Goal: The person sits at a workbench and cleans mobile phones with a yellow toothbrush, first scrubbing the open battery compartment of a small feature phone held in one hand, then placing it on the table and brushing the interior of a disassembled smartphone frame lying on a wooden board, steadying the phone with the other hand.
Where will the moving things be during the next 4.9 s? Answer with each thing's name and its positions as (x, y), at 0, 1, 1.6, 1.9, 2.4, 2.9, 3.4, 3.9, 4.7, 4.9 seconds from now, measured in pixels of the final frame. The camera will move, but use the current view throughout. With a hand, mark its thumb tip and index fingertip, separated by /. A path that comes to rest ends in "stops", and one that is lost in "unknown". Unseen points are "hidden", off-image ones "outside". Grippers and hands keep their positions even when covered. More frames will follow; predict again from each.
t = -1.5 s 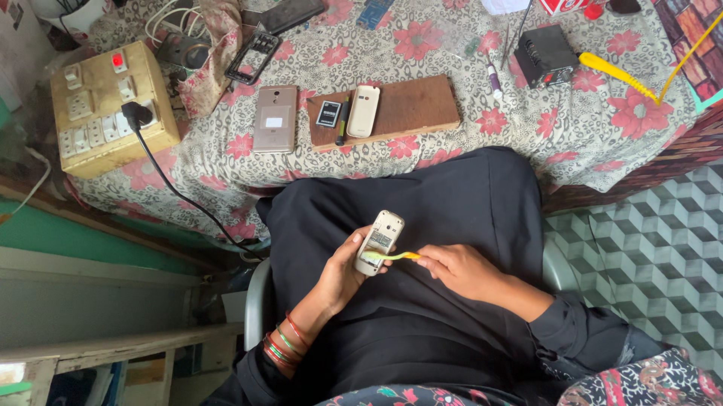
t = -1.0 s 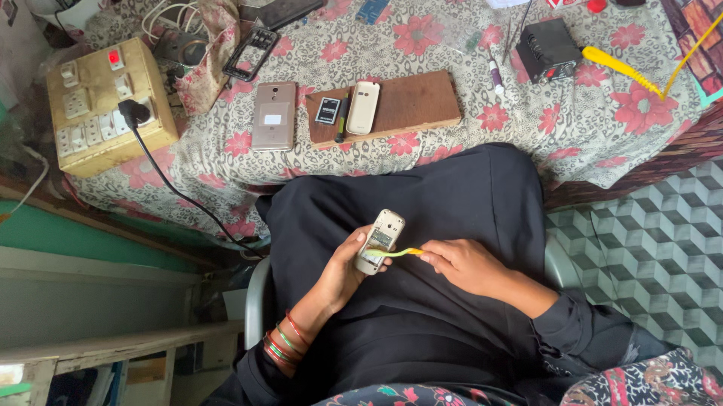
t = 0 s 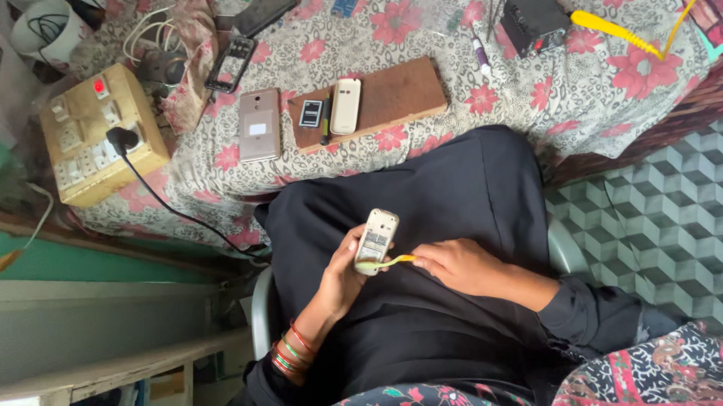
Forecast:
yellow toothbrush: (404, 259) (408, 239) (408, 241) (418, 227) (461, 93) (447, 97) (439, 94) (414, 142) (385, 192) (382, 204)
small cream feature phone: (376, 241) (371, 238) (368, 236) (367, 234) (389, 129) (384, 97) stops
small gold feature phone back cover: (346, 105) (346, 105) (346, 105) (346, 105) (346, 105) (346, 105) (345, 112) (364, 155) (356, 185) (352, 188)
left hand: (353, 240)/(376, 226) (346, 235)/(373, 220) (344, 232)/(370, 218) (343, 231)/(371, 215) (402, 144)/(397, 113) (402, 133)/(369, 94) (347, 139)/(344, 118) (363, 183)/(366, 165) (346, 196)/(327, 171) (340, 199)/(322, 173)
right hand: (418, 262)/(415, 256) (428, 245)/(422, 244) (427, 243)/(425, 246) (439, 230)/(432, 225) (462, 111)/(466, 85) (452, 116)/(451, 89) (448, 118)/(446, 91) (429, 152)/(418, 132) (409, 190)/(397, 180) (410, 199)/(400, 191)

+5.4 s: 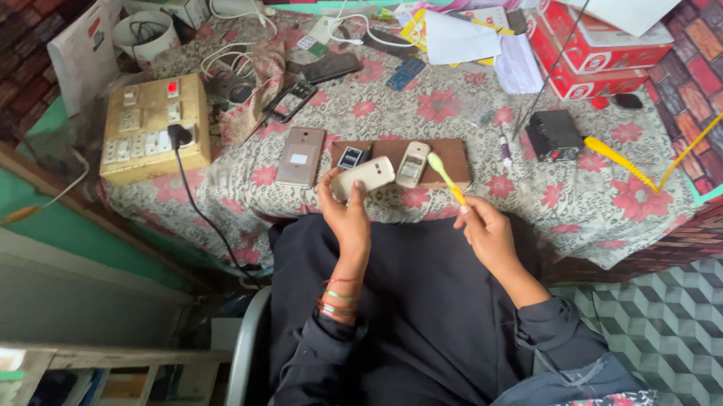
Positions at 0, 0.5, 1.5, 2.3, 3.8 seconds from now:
yellow toothbrush: (455, 191) (468, 158) stops
small gold feature phone back cover: (364, 178) (391, 154) stops
small black phone battery: (350, 158) (350, 158) (353, 155) (363, 174) (440, 156)
left hand: (357, 182)/(339, 170) (389, 159)/(378, 156) (354, 154)/(365, 133) (371, 181)/(369, 178) (404, 352)/(409, 339)
right hand: (464, 209)/(458, 200) (467, 189)/(466, 164) (455, 198)/(454, 175) (403, 207)/(409, 172) (449, 169)/(450, 154)

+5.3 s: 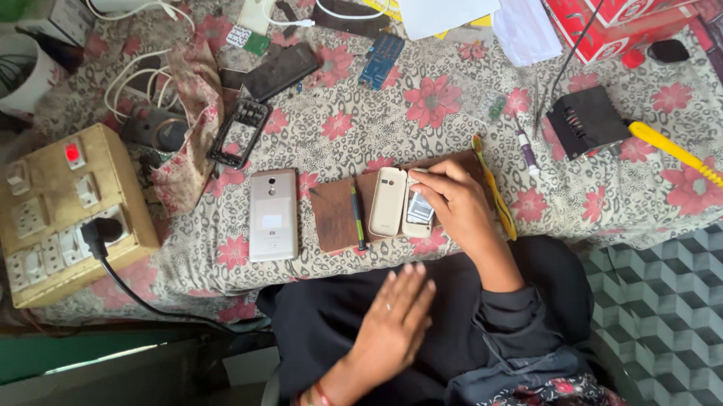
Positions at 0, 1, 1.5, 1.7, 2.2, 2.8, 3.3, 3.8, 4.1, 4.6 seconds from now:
small cream feature phone: (418, 205) (418, 205) (418, 205) (418, 205) (418, 205) (418, 205) (418, 195) (415, 214) (402, 246) (398, 250)
small gold feature phone back cover: (387, 202) (387, 202) (384, 197) (385, 200) (424, 187) (422, 194) (419, 192) (416, 209) (401, 244) (397, 250)
left hand: (425, 322)/(427, 285) (406, 280)/(410, 247) (411, 288)/(415, 258) (412, 286)/(418, 257) (409, 282)/(424, 246) (406, 273)/(416, 236) (406, 269)/(392, 232) (406, 268)/(377, 230) (381, 264)/(373, 239) (373, 264)/(368, 249)
right hand: (420, 187)/(413, 171) (389, 243)/(410, 197) (377, 237)/(375, 219) (386, 232)/(385, 228) (432, 209)/(433, 178) (421, 222)/(432, 206) (415, 239)/(404, 201) (433, 209)/(424, 191) (426, 237)/(409, 222) (417, 242)/(408, 226)

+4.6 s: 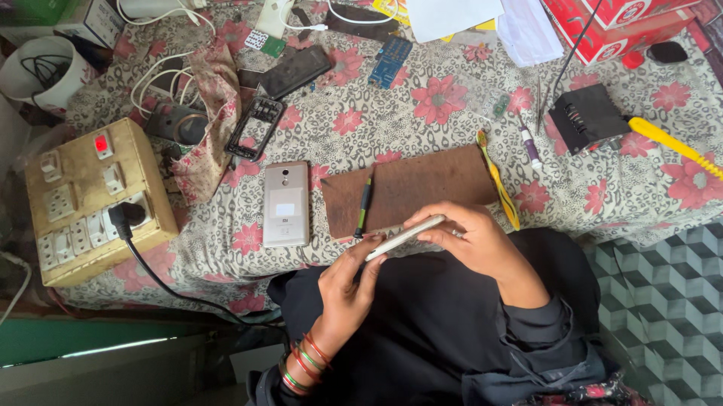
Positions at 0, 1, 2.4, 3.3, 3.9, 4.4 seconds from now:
yellow toothbrush: (498, 179) (498, 179) (483, 146) (486, 162) (482, 168) (498, 156)
small cream feature phone: (406, 237) (411, 226) (419, 144) stops
rose-gold smartphone back cover with white sticker: (286, 204) (286, 204) (286, 204) (289, 194) (406, 192) (405, 168)
smartphone frame with black battery: hidden hidden hidden (305, 200) (408, 199) (406, 173)
left hand: (381, 255)/(376, 240) (400, 255)/(393, 223) (356, 238)/(354, 221) (299, 210)/(273, 194) (415, 213)/(387, 186) (415, 195)/(390, 165)
right hand: (424, 235)/(415, 219) (420, 220)/(414, 192) (486, 155)/(485, 138) (489, 171)/(490, 159) (480, 170)/(480, 161) (491, 161)/(491, 145)

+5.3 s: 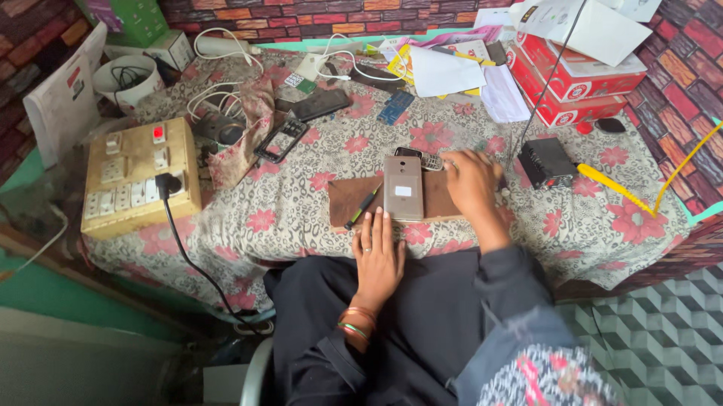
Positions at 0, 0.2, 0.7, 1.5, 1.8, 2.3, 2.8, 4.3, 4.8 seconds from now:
yellow toothbrush: hidden hidden (477, 197) (477, 197) (477, 197) (477, 197) (480, 192) (458, 178) (459, 179)
small cream feature phone: (420, 159) (418, 156) (470, 144) (594, 197) (604, 202) stops
left hand: (402, 242)/(384, 214) (403, 245)/(384, 215) (398, 245)/(379, 217) (383, 247)/(367, 216) (384, 246)/(368, 215) (391, 246)/(378, 214) (400, 246)/(385, 214) (434, 204)/(404, 178) (410, 194)/(396, 174)
right hand: (446, 167)/(443, 155) (423, 167)/(415, 142) (471, 160)/(475, 146) (593, 211)/(604, 196) (699, 273)/(697, 277) (711, 240)/(692, 256) (484, 205)/(488, 193) (467, 186)/(466, 176) (465, 185)/(466, 176)

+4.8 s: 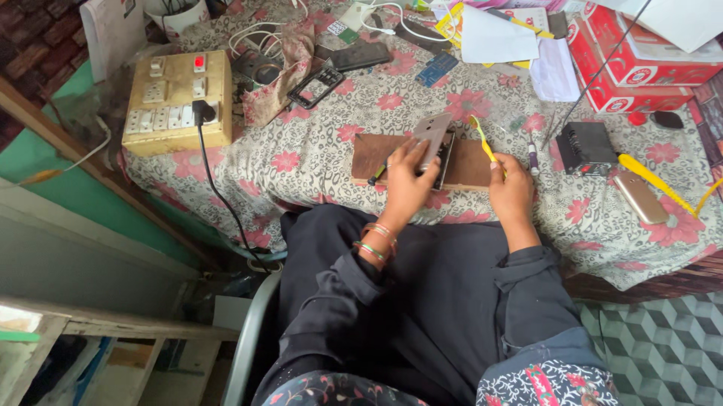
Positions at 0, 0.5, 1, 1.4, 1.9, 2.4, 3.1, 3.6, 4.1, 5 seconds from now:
rose-gold smartphone back cover with white sticker: (426, 142) (350, 137) (331, 151) (333, 141) (318, 146) (323, 152) stops
left hand: (436, 162)/(425, 140) (319, 137)/(337, 129) (296, 147)/(325, 140) (364, 148)/(343, 126) (342, 163)/(336, 151) (334, 169)/(338, 161) (349, 181)/(349, 165) (349, 179)/(349, 165) (374, 205)/(377, 188) (382, 178)/(377, 170)
right hand: (495, 163)/(497, 154) (491, 163)/(493, 154) (492, 164)/(494, 155) (489, 165)/(491, 156) (488, 165)/(491, 157) (487, 165)/(489, 157) (485, 178)/(490, 167) (484, 170)/(487, 159) stops

